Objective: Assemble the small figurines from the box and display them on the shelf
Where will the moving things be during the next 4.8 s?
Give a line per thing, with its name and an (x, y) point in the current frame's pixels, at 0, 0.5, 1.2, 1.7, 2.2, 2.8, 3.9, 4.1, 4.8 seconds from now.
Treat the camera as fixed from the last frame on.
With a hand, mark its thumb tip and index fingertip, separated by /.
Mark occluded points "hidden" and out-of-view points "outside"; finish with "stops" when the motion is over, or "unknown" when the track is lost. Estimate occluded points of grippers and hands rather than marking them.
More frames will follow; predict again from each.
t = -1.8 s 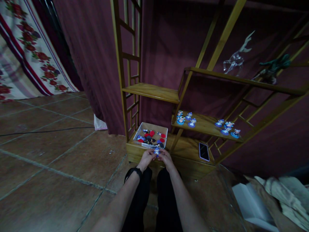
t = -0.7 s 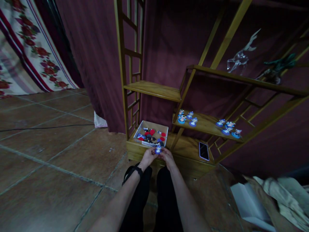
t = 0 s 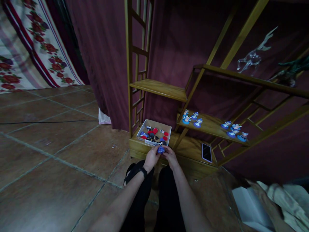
left hand: (160, 154)/(161, 146) (159, 156)/(163, 148) (159, 157)/(164, 149) (160, 155)/(163, 149) (161, 150)/(162, 151) (161, 150)/(159, 153) (161, 151)/(161, 148) stops

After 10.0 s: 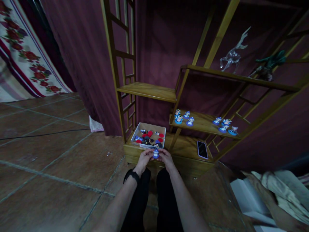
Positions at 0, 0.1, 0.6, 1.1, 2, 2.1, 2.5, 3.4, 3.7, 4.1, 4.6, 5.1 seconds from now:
left hand: (155, 154)/(155, 151) (155, 154)/(155, 152) (158, 156)/(157, 153) (156, 161)/(158, 154) (154, 161)/(157, 153) (154, 161)/(157, 153) (155, 160)/(157, 153) (156, 154)/(156, 152) stops

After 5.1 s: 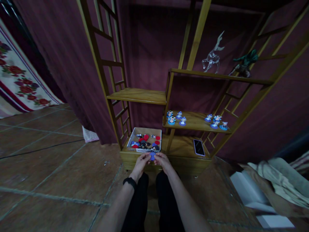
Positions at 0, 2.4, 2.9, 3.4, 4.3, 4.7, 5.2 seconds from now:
white and purple figurine on a round base: (153, 157) (181, 140) (190, 115) (188, 116) stops
small black and white figurine: (154, 137) (154, 137) (154, 137) (154, 137) (154, 137) (150, 136) (145, 134)
right hand: (154, 156)/(154, 156) (181, 142)/(181, 139) (190, 116)/(191, 116) (189, 117)/(189, 117) (155, 140)/(152, 139) (147, 136)/(146, 133) (148, 135)/(147, 134)

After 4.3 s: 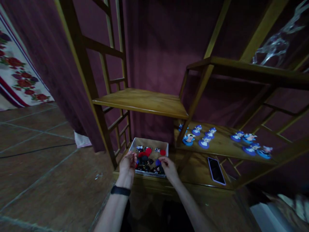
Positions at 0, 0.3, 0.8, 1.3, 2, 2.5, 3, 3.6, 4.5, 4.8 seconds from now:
round purple base: (158, 162) (158, 162) (158, 162) (158, 162) (145, 154) (127, 147) (132, 148) (146, 149) stops
small white and purple figurine: (141, 148) (141, 148) (141, 148) (141, 148) (141, 148) (142, 146) (144, 145) (152, 149) stops
small black and white figurine: (157, 150) (154, 149) (147, 147) stops
left hand: (134, 156)/(132, 152) (128, 151)/(126, 148) (138, 151)/(138, 149) (128, 149)/(128, 146) (142, 151)/(142, 150) (126, 149)/(125, 146) (131, 149)/(130, 147) (147, 150)/(146, 148) (147, 150)/(146, 151) (148, 152)/(147, 152)
right hand: (162, 162)/(158, 160) (150, 151)/(149, 147) (151, 151)/(151, 150) (160, 157)/(156, 156) (147, 151)/(149, 151) (138, 148)/(137, 148) (143, 145)/(144, 143) (152, 149)/(153, 146) (152, 150)/(153, 148) (151, 152)/(151, 149)

